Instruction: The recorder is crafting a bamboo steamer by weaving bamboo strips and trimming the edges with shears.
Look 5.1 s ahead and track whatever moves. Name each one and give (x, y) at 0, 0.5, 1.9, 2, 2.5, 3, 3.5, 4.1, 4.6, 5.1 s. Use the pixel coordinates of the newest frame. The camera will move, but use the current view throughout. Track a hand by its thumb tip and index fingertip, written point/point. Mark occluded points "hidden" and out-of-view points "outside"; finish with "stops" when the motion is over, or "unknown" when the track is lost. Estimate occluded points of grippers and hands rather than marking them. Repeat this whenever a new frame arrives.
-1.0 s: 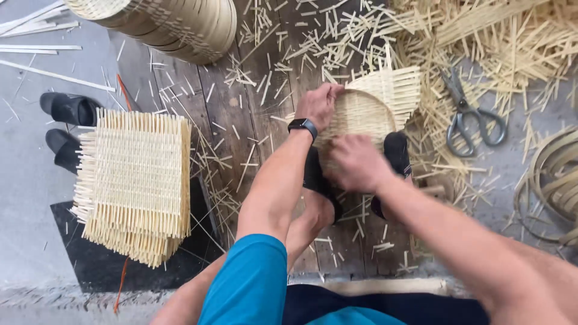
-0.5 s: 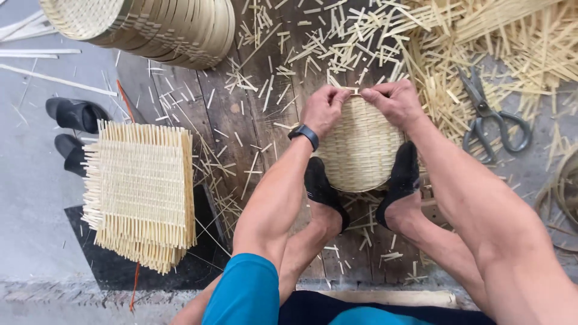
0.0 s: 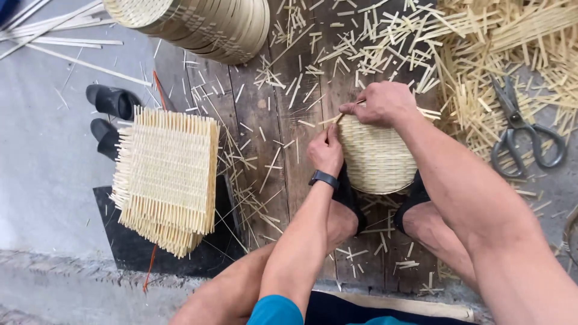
round woven bamboo steamer tray: (379, 149) (370, 151) (385, 143) (388, 139) (394, 144) (400, 148) (397, 145) (396, 145) (394, 153) (400, 148)
large metal shears: (517, 123) (517, 123) (505, 139) (497, 135) (455, 150) (453, 134) (463, 134) (448, 125) (451, 133) (452, 132)
wooden block with holes: (458, 220) (458, 220) (380, 144) (384, 141) (393, 143) (399, 148) (396, 147) (400, 140) (395, 155) (402, 151)
left hand: (331, 126)/(325, 124) (365, 127)/(349, 103) (384, 175)/(392, 144) (389, 170)/(377, 122) (406, 161)/(385, 119) (401, 170)/(400, 121) (382, 168)/(412, 128) (387, 162)/(383, 123) (383, 173)/(410, 139) (403, 169)/(376, 122)
right hand: (338, 111)/(354, 105) (497, 110)/(502, 97) (458, 159)/(467, 155) (453, 156)/(459, 152) (453, 166)/(482, 159) (458, 148)/(485, 140) (470, 146)/(488, 139) (456, 145)/(484, 129) (468, 147)/(479, 133) (467, 134)/(479, 121)

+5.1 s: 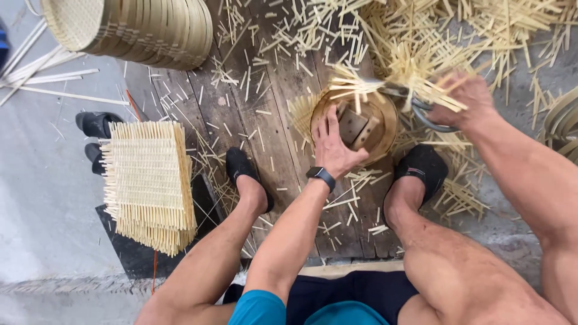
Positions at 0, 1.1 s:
large metal shears: (413, 99) (394, 100)
right hand: (430, 99)/(442, 83) (413, 113)/(425, 85)

